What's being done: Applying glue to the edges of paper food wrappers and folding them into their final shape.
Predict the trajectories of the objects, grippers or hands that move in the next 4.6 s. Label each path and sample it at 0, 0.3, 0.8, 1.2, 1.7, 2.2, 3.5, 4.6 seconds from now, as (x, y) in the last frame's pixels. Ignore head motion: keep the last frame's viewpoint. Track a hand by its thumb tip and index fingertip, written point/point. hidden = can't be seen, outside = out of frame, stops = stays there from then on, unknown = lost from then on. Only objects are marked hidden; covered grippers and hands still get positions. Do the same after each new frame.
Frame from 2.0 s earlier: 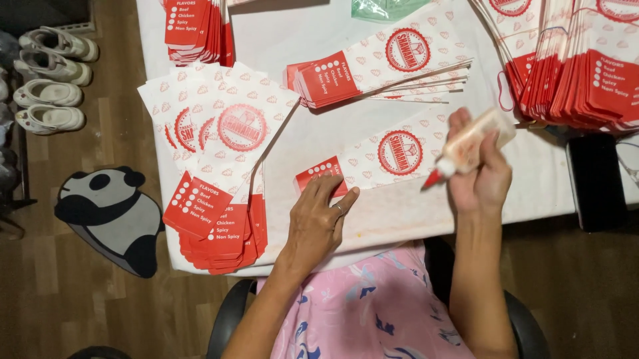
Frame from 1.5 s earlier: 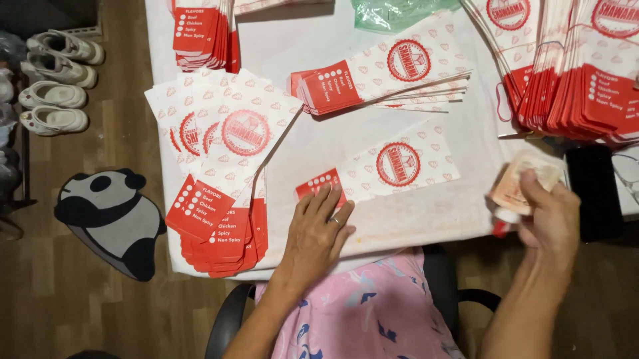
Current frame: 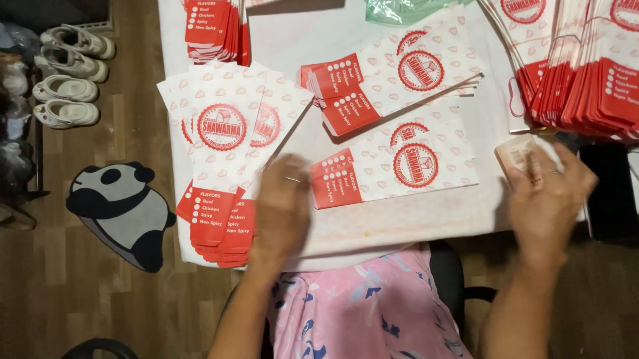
glue bottle with red nozzle: (523, 165) (540, 179) (582, 202) (470, 197) (565, 199) (485, 193) (519, 154) (519, 171)
left hand: (301, 177)/(306, 165) (357, 197)/(354, 201) (361, 192)/(349, 195) (357, 177)/(348, 188) (358, 175)/(347, 187) (356, 170)/(341, 185) (344, 203)/(346, 199) (336, 210)/(364, 199)
right hand: (517, 170)/(536, 147) (524, 187)/(550, 181) (577, 196)/(627, 187) (457, 196)/(483, 196) (554, 191)/(590, 202) (475, 190)/(496, 191) (492, 172)/(493, 167) (430, 196)/(425, 189)

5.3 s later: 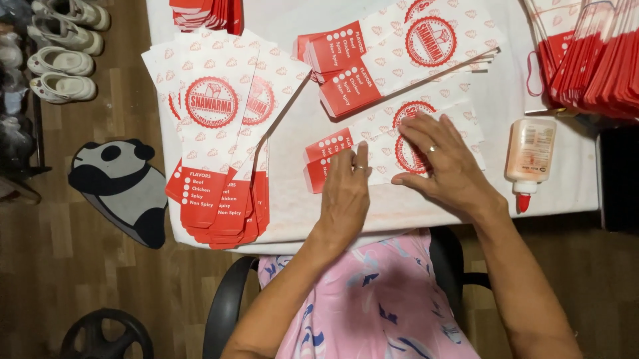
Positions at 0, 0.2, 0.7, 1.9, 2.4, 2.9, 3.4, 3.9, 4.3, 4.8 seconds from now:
glue bottle with red nozzle: (529, 157) (529, 157) (529, 157) (529, 157) (529, 157) (568, 164) (461, 160) (569, 154) (523, 152) (389, 165)
red and white shawarma wrapper: (397, 158) (399, 155) (401, 155) (171, 79) (202, 111) stops
red and white shawarma wrapper: (391, 120) (391, 120) (391, 120) (396, 137) (399, 137) (400, 136) (399, 136) (404, 137) (404, 137) (399, 130)
left hand: (365, 163)/(363, 145) (335, 179)/(327, 157) (337, 171)/(336, 145) (168, 156)/(172, 140) (357, 169)/(354, 156) (354, 173)/(355, 149) (347, 143)/(340, 142) (344, 138)/(337, 143) (341, 135)/(332, 142) (339, 134)/(334, 137)
right hand: (394, 179)/(399, 127) (402, 179)/(432, 115) (342, 199)/(355, 147) (397, 177)/(400, 141) (523, 162)/(586, 138) (566, 161)/(584, 156) (453, 166)/(478, 162) (562, 147)/(598, 144) (508, 150)/(521, 150) (380, 170)/(399, 163)

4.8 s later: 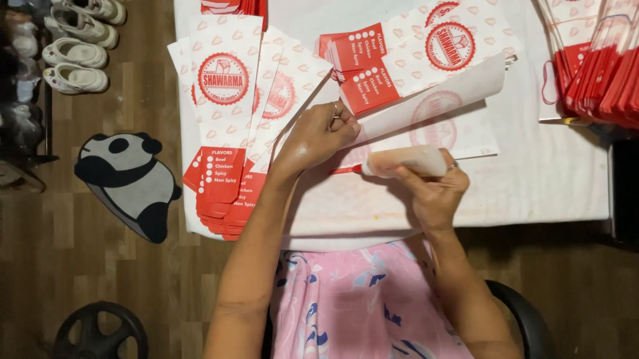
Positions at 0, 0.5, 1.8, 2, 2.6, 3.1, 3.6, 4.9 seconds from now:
glue bottle with red nozzle: (403, 163) (532, 141) (554, 147) stops
red and white shawarma wrapper: (416, 128) (416, 135) (414, 134) (414, 134) (414, 135) (412, 139) (415, 136) (413, 141)
left hand: (355, 130)/(349, 133) (365, 153)/(360, 156) (355, 166)/(358, 162) (354, 164)/(359, 164) (381, 185)/(380, 162) (384, 145)/(383, 125) (333, 172)/(327, 165) (421, 224)/(388, 157)
right hand: (393, 168)/(413, 162) (540, 134)/(544, 133) (470, 151)/(470, 152) (470, 152)/(468, 152) (431, 160)/(442, 161) (405, 161)/(409, 116) (424, 163)/(455, 94) (459, 153)/(514, 114)

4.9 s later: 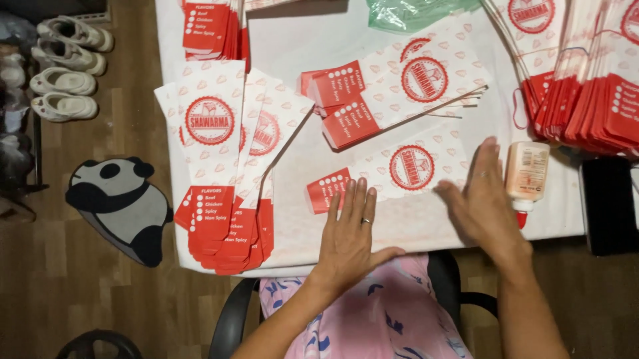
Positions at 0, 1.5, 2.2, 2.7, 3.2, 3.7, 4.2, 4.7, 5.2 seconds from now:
glue bottle with red nozzle: (526, 177) (526, 177) (546, 189) (464, 184) (553, 171) (487, 174) (373, 201) (544, 171) (535, 184)
red and white shawarma wrapper: (395, 173) (218, 143) stops
red and white shawarma wrapper: (406, 90) (402, 122) (401, 163) (401, 163) (403, 163) (403, 160) (398, 157) (386, 179) (384, 180)
left hand: (408, 251)/(373, 188) (364, 167)/(353, 136) (367, 203)/(362, 189) (355, 181)/(348, 185) (355, 180)/(352, 183) (352, 172)/(348, 180) (339, 170)/(342, 171) (336, 194)/(335, 193) (336, 211)/(337, 205)
right hand: (440, 182)/(489, 143) (412, 149)/(406, 140) (535, 188)/(557, 184) (459, 187)/(480, 186) (550, 168)/(579, 176) (482, 173)/(506, 176) (369, 207)/(386, 199) (545, 163)/(559, 156) (444, 201)/(447, 196)

